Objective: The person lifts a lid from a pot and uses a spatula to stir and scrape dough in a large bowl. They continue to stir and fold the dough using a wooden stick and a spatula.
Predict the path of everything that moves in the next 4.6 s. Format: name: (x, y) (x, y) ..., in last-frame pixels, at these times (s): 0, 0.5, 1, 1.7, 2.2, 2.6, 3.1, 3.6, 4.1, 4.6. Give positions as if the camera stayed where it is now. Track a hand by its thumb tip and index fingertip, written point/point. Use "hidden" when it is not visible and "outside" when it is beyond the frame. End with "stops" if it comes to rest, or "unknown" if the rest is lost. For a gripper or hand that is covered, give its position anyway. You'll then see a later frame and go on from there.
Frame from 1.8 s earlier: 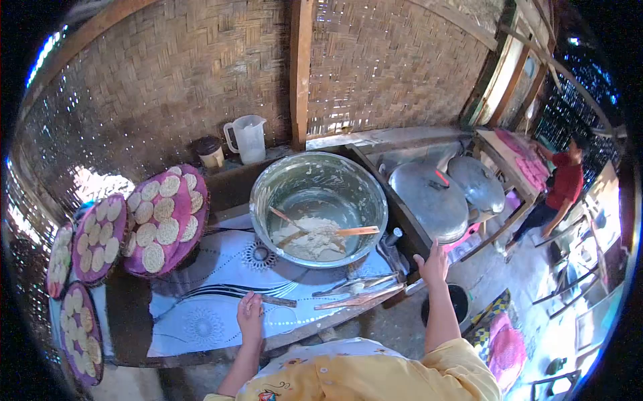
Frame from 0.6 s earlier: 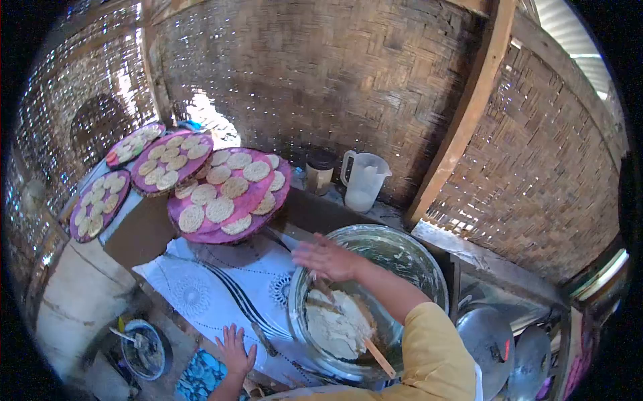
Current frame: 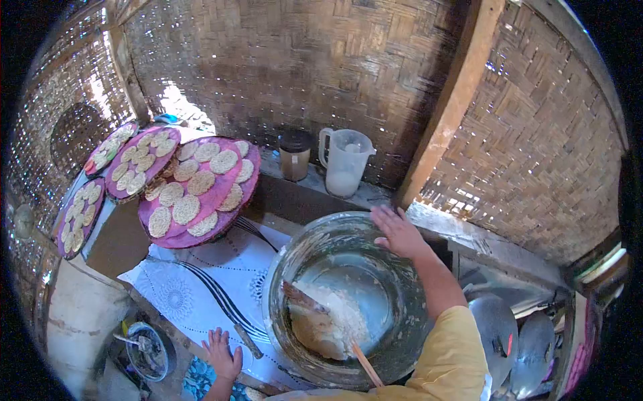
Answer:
left hand: (239, 350)/(225, 335) (237, 351)/(225, 335) (230, 355)/(224, 339) (225, 354)/(218, 337) (220, 320)/(208, 308) stops
right hand: (377, 243)/(374, 215) (432, 279)/(452, 248) outside outside outside (364, 350)/(369, 343) (333, 304)/(330, 299) (333, 307)/(333, 302) (337, 303)/(337, 299) (415, 395)/(419, 393)

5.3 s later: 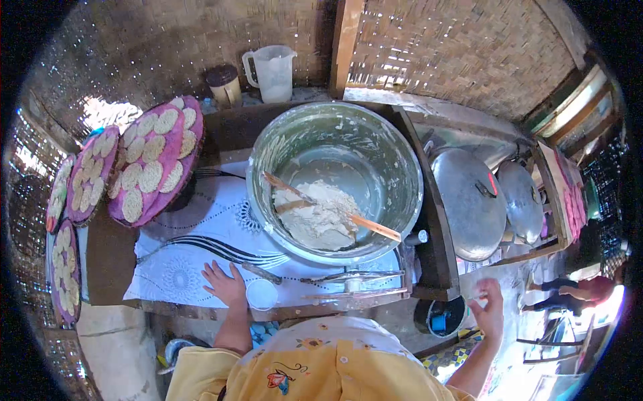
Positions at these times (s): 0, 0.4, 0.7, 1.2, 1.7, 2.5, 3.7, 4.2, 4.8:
right hand: (469, 301)/(477, 293) (437, 265)/(455, 258) (439, 268)/(455, 264) (438, 267)/(454, 270) (436, 266)/(455, 268) (437, 266)/(454, 268) (437, 265)/(455, 270) (438, 267)/(456, 268) (438, 266)/(455, 264)

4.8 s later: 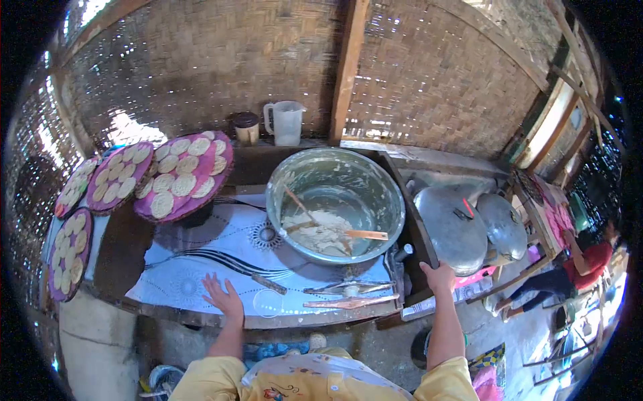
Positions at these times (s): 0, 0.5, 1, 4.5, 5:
left hand: (228, 282)/(216, 274) (207, 385)/(202, 382) (202, 383)/(199, 381) unknown
right hand: (423, 265)/(439, 265) (423, 266)/(437, 266) (423, 267)/(439, 267) (423, 265)/(439, 267) (422, 259)/(437, 241)

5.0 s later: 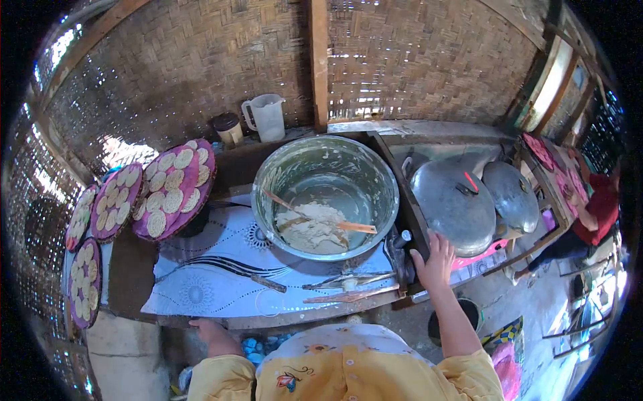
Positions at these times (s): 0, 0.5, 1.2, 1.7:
wooden spatula: (350, 227) (342, 228) (341, 216) (348, 221)
right hand: (416, 251)/(431, 231) (350, 234)/(351, 233) (356, 212)/(358, 212) (363, 221)/(364, 221)

